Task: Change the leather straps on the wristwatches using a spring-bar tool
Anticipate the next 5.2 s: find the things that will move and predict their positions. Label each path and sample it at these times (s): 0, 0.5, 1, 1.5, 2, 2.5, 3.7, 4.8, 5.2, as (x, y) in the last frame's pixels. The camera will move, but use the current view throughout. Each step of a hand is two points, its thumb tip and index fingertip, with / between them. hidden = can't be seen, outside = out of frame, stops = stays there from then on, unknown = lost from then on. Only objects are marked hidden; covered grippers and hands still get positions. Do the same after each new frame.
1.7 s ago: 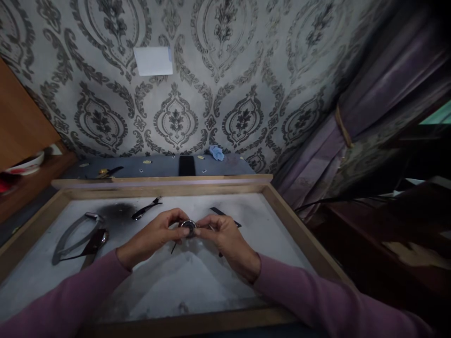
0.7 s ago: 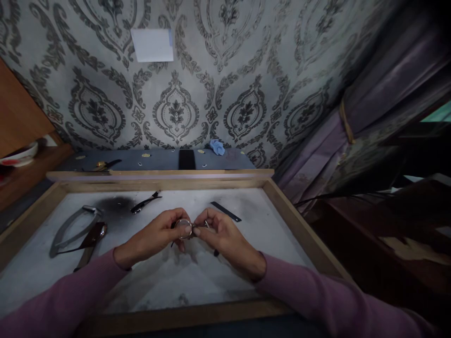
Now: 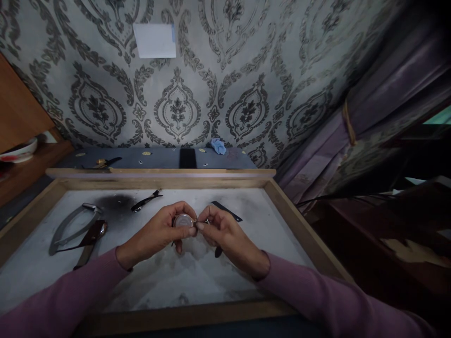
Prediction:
thin metal spring-bar tool: (207, 222) (208, 224) (210, 224) (213, 221) (214, 217) (215, 218) stops
left hand: (202, 229)/(196, 223) (195, 223)/(194, 220) (197, 226)/(195, 224) (196, 225)/(193, 222) (194, 231)/(192, 221) (195, 230)/(195, 218) (194, 231)/(196, 214) (191, 232)/(195, 219) (193, 232)/(197, 224)
right hand: (195, 223)/(202, 224) (195, 225)/(200, 227) (196, 228)/(201, 229) (198, 223)/(198, 225) (200, 219)/(197, 219) (201, 219)/(199, 221) (202, 220)/(200, 226) (205, 221)/(201, 225) (204, 224)/(198, 227)

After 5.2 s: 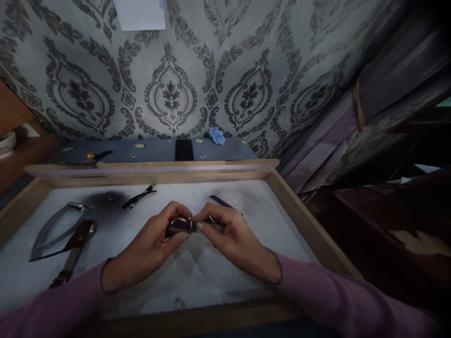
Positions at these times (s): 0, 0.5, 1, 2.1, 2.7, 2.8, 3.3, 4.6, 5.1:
large rose-gold watch with leather strap: (180, 225) (181, 226) (178, 226) (173, 227) stops
thin metal spring-bar tool: (212, 220) (211, 221) (210, 220) (203, 224) (199, 225) (194, 223) (191, 224) (192, 226) (187, 228)
left hand: (188, 232)/(192, 223) (188, 231)/(190, 221) (192, 231)/(191, 229) (190, 231)/(183, 225) (184, 234)/(183, 222) (183, 233)/(183, 221) (181, 231)/(182, 218) (181, 233)/(181, 223) (181, 233)/(180, 223)
right hand: (199, 223)/(193, 227) (196, 224)/(197, 229) (194, 225)/(197, 232) (187, 226)/(190, 232) (185, 226)/(187, 231) (189, 220)/(188, 226) (187, 229)/(183, 228) (188, 228)/(190, 235) (186, 229)/(187, 234)

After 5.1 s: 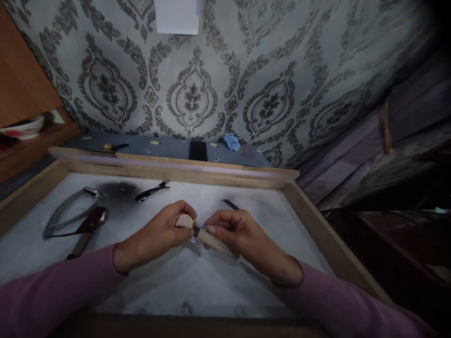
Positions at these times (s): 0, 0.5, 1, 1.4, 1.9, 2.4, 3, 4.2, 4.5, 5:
thin metal spring-bar tool: (204, 227) (213, 219) (211, 218) (209, 229) (203, 229) stops
right hand: (203, 228)/(203, 234) (211, 216)/(218, 230) (213, 220)/(213, 225) (210, 225)/(216, 239) (208, 228)/(213, 242) (209, 229)/(214, 242) (208, 229)/(213, 241) (208, 229)/(213, 242) (207, 230)/(213, 244) (207, 232)/(214, 246)

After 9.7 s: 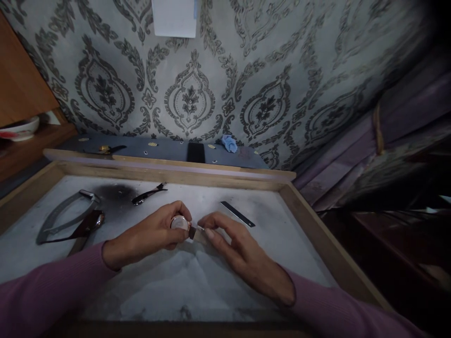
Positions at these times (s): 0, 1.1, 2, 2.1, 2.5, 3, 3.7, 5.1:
large rose-gold watch with leather strap: (180, 224) (189, 227) (267, 221) (273, 220) stops
small silver watch with black, beige-lined strap: (147, 194) (147, 194) (147, 194) (147, 194) (147, 194) (147, 194) (145, 193) (146, 215)
gray-handled metal pliers: (68, 213) (68, 213) (68, 213) (68, 213) (68, 213) (68, 213) (68, 213) (69, 204)
left hand: (191, 234)/(190, 225) (192, 244)/(192, 231) (266, 210)/(263, 203) (271, 209)/(269, 202) (243, 237)/(254, 239) (104, 224)/(119, 226) (135, 200)/(137, 198) (69, 197)/(85, 193)
right hand: (208, 229)/(207, 239) (215, 230)/(220, 243) (314, 250)/(319, 265) (314, 252)/(321, 267) (312, 254)/(302, 260) (233, 230)/(231, 239) (213, 225)/(212, 233) (214, 227)/(215, 234)

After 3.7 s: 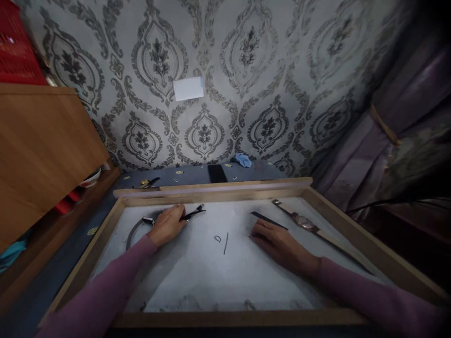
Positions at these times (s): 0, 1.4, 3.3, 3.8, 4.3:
small silver watch with black, beige-lined strap: (189, 215) (194, 233) (177, 239) (213, 239) (237, 236)
gray-handled metal pliers: (138, 228) (138, 230) (127, 240) stops
left hand: (184, 222)/(185, 220) (136, 225)/(144, 221) (189, 222)/(182, 227) (227, 205)/(221, 213) (204, 225)/(196, 239)

